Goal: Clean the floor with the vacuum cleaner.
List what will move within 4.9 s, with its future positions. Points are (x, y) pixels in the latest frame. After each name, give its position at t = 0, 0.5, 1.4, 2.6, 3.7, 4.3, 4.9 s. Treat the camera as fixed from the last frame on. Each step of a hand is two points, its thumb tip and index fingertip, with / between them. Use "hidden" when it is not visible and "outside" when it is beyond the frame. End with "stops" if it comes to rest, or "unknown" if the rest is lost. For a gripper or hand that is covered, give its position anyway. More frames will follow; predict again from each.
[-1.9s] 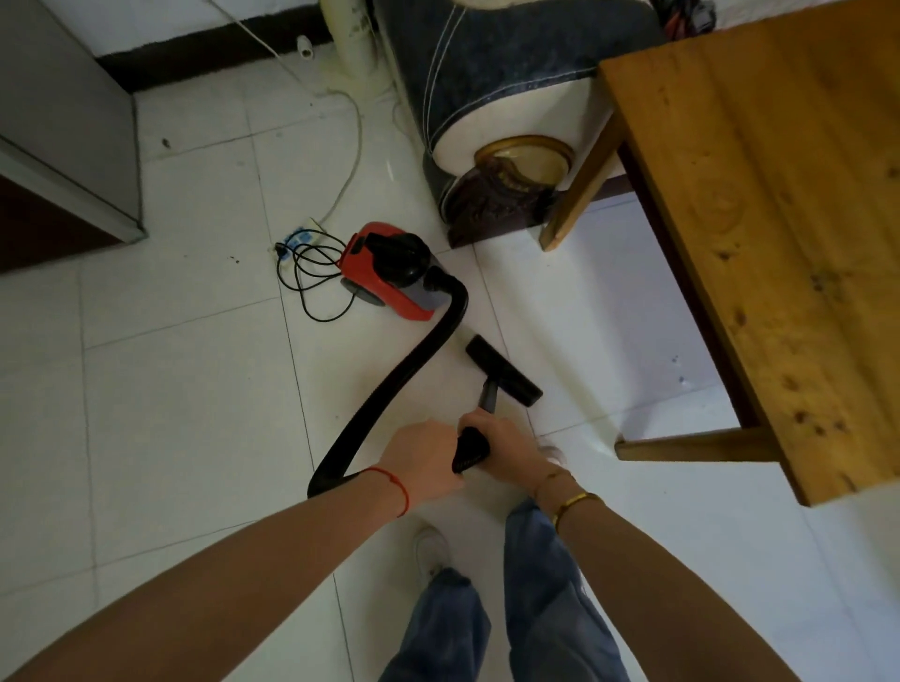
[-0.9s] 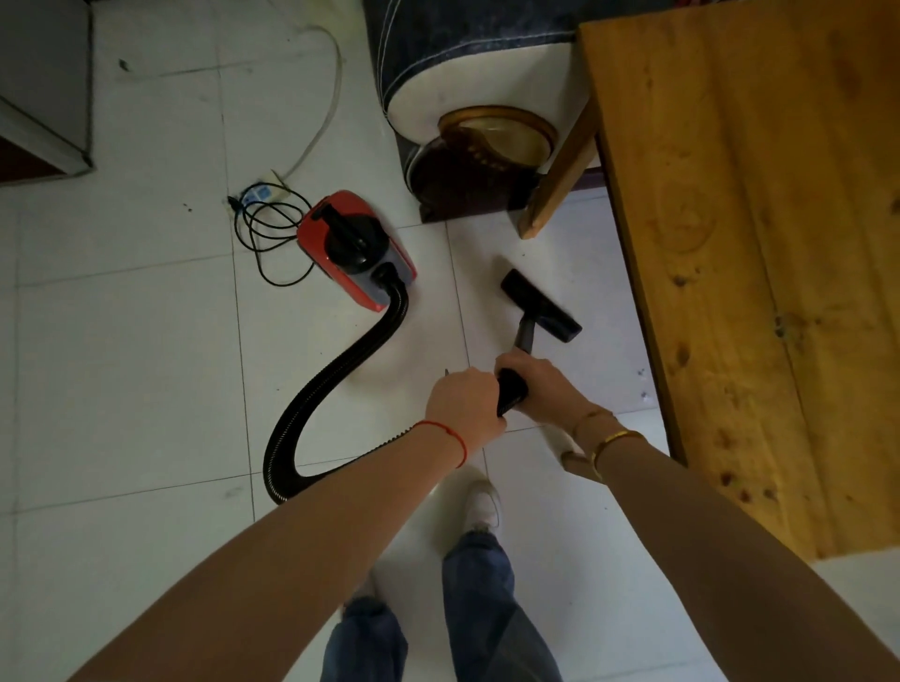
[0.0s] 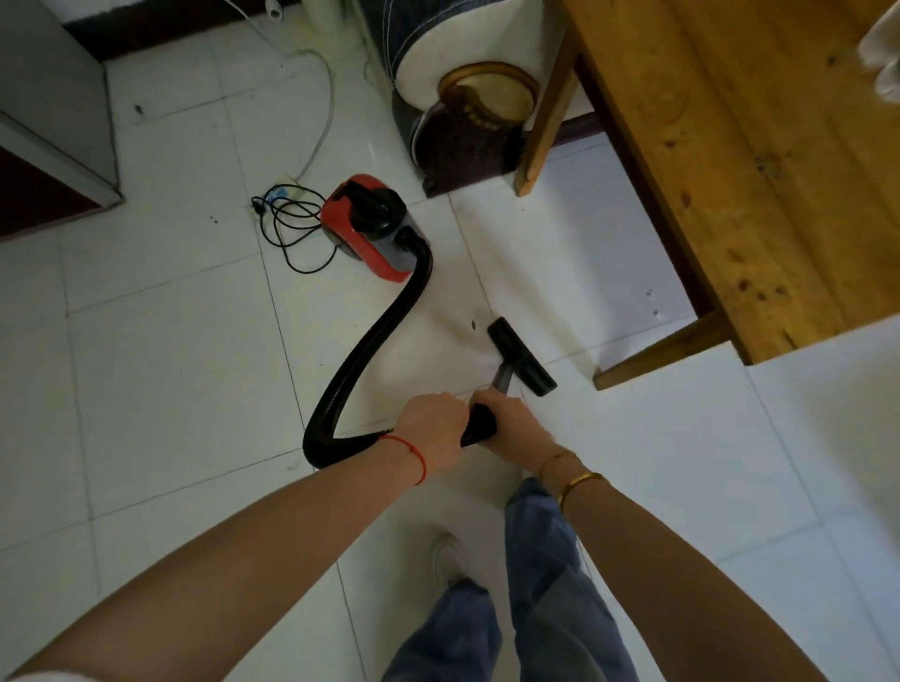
vacuum cleaner with black hose and floor nozzle: (502, 378) (570, 464) (803, 479) (876, 473) (888, 415) outside (888, 497)
left hand: (459, 428)/(453, 423) (527, 521)/(522, 511) (746, 525)/(740, 513) (844, 540)/(825, 527) (883, 491)/(863, 478) outside/(896, 422) (882, 583)/(861, 573)
right hand: (472, 429)/(471, 419) (531, 512)/(533, 498) (741, 515)/(742, 505) (823, 519)/(819, 508) (856, 469)/(848, 460) (888, 418)/(881, 409) (852, 553)/(845, 542)

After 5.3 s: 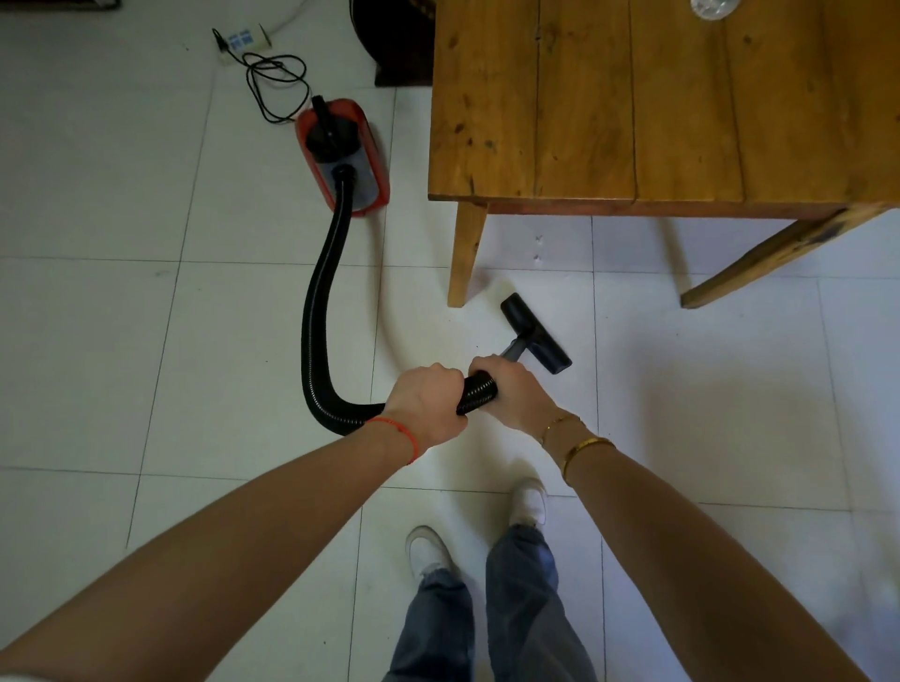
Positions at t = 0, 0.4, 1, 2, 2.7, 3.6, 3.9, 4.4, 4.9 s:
vacuum cleaner with black hose and floor nozzle: (515, 350) (595, 292) (619, 271) (596, 289) (626, 265) (544, 255) (585, 228) (610, 209) (535, 230)
left hand: (455, 405)/(449, 392) (543, 349)/(538, 339) (563, 308)/(563, 298) (530, 304)/(531, 296) (564, 282)/(566, 273) (506, 294)/(505, 290) (546, 267)/(547, 257) (568, 241)/(572, 232) (510, 271)/(510, 265)
right hand: (479, 398)/(476, 388) (561, 338)/(560, 335) (583, 297)/(585, 293) (553, 296)/(557, 291) (584, 278)/(588, 270) (522, 283)/(522, 274) (560, 261)/(563, 249) (584, 235)/(585, 225) (521, 260)/(519, 249)

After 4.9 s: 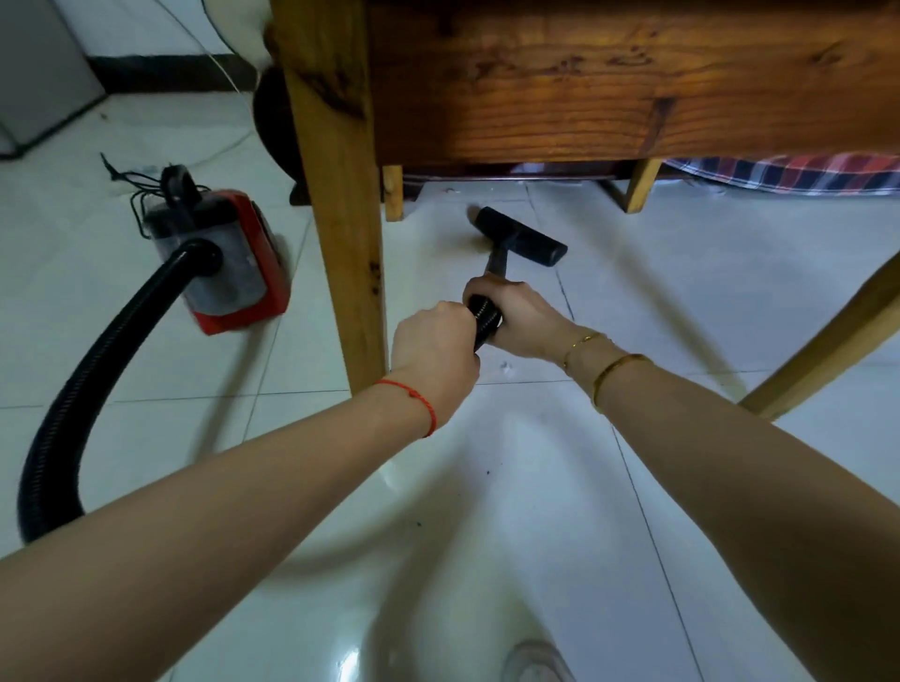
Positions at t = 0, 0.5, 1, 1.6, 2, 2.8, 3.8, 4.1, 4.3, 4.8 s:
vacuum cleaner with black hose and floor nozzle: (496, 263) (406, 295) (510, 259) (609, 254) (561, 302) (616, 330) (579, 204) (490, 253) (427, 319) (201, 348)
left hand: (460, 338)/(459, 328) (380, 398)/(370, 379) (477, 339)/(475, 321) (544, 315)/(551, 301) (458, 373)/(456, 353) (487, 390)/(489, 367) (511, 352)/(490, 322) (375, 509)/(343, 443) outside/(187, 640) unknown
right hand: (481, 332)/(472, 312) (402, 386)/(392, 360) (500, 329)/(492, 310) (571, 313)/(571, 299) (488, 365)/(498, 345) (528, 387)/(541, 369) (542, 342)/(539, 324) (438, 454)/(435, 421) (349, 608)/(345, 583) unknown

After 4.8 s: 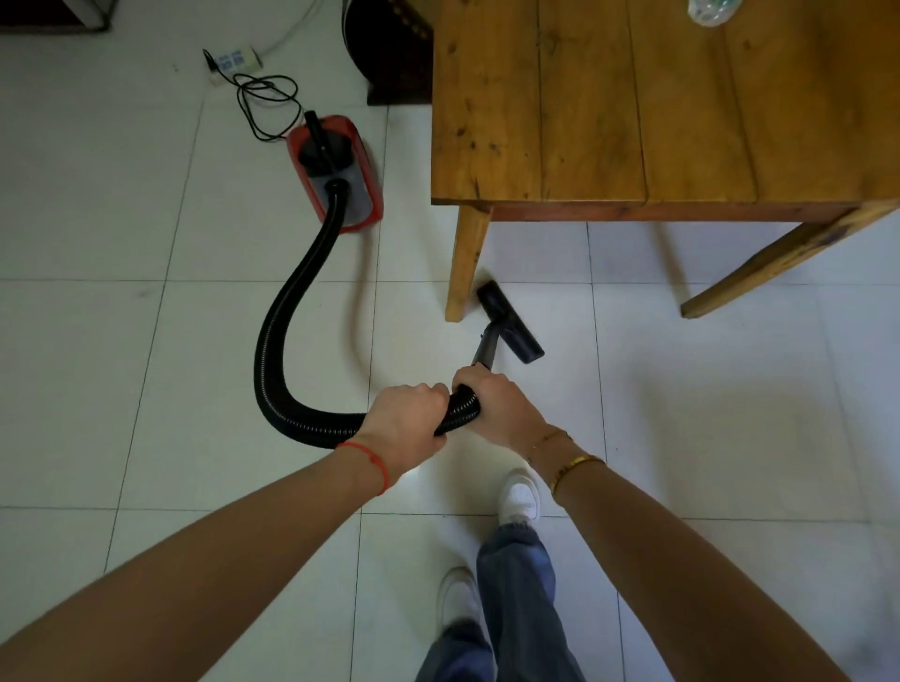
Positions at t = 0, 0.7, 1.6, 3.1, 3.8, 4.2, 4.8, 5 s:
vacuum cleaner with black hose and floor nozzle: (487, 349) (666, 273) (452, 320) (672, 294) (400, 346) (374, 351) (633, 320) (699, 312)
left hand: (436, 419)/(431, 400) (606, 308)/(606, 294) (368, 365)/(374, 345) (604, 319)/(604, 302) (309, 382)/(320, 361) (275, 385)/(288, 363) (555, 333)/(560, 323) (627, 320)/(629, 309)
right hand: (460, 408)/(461, 398) (617, 322)/(622, 310) (397, 371)/(401, 358) (610, 331)/(614, 317) (342, 389)/(348, 376) (311, 388)/(319, 376) (567, 349)/(573, 339) (627, 341)/(634, 328)

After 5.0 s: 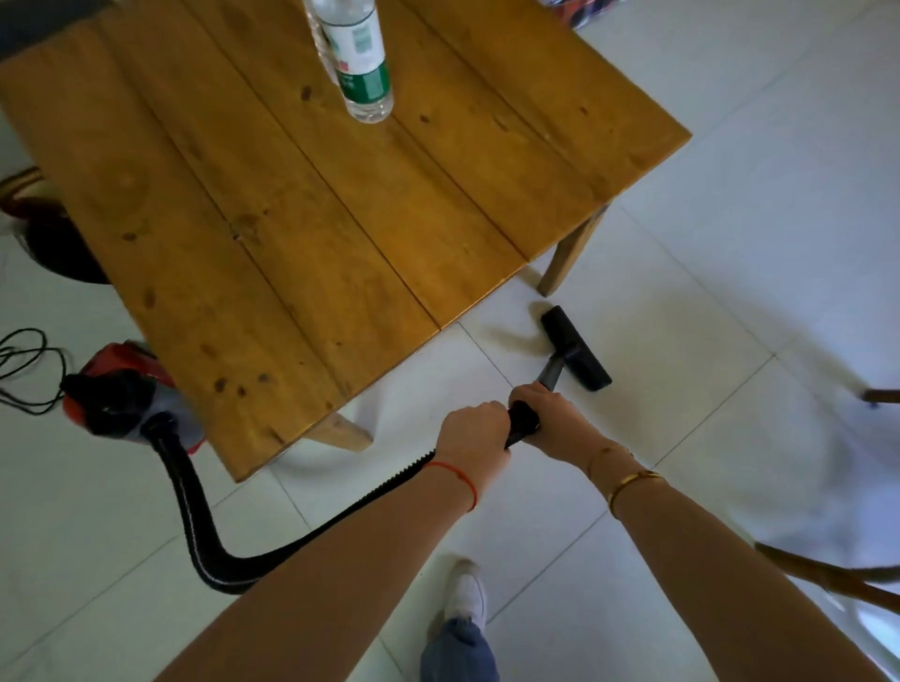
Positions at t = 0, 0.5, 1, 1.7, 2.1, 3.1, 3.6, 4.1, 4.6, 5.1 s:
vacuum cleaner with black hose and floor nozzle: (550, 373) (518, 392) (308, 586) outside outside (86, 346) outside outside outside outside
left hand: (499, 432)/(494, 415) (467, 460)/(460, 443) outside/(228, 661) outside outside (34, 423)/(29, 410) outside outside outside outside
right hand: (513, 430)/(511, 417) (483, 453)/(479, 439) (277, 650)/(274, 634) outside outside (89, 407)/(86, 402) outside outside outside outside

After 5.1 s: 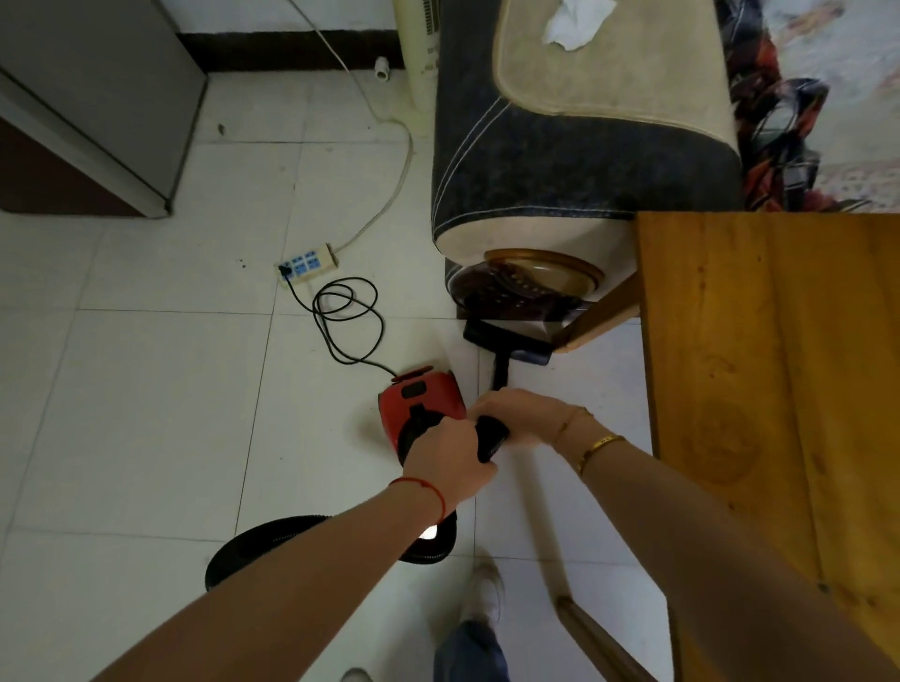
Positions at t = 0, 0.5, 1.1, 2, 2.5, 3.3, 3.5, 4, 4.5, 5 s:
vacuum cleaner with black hose and floor nozzle: (501, 373) (499, 377) (506, 369) (441, 527) (486, 588) (558, 606) (510, 628) outside outside outside
left hand: (488, 456)/(474, 449) (488, 472)/(474, 473) (500, 467)/(492, 468) (386, 605)/(379, 580) (408, 648)/(410, 628) (478, 646)/(478, 621) (422, 661)/(425, 644) outside/(287, 672) outside outside
right hand: (483, 439)/(481, 437) (492, 448)/(487, 448) (503, 439)/(499, 439) (405, 574)/(401, 559) (434, 623)/(438, 614) (496, 631)/(499, 618) (445, 646)/(448, 636) (307, 675)/(316, 663) outside outside

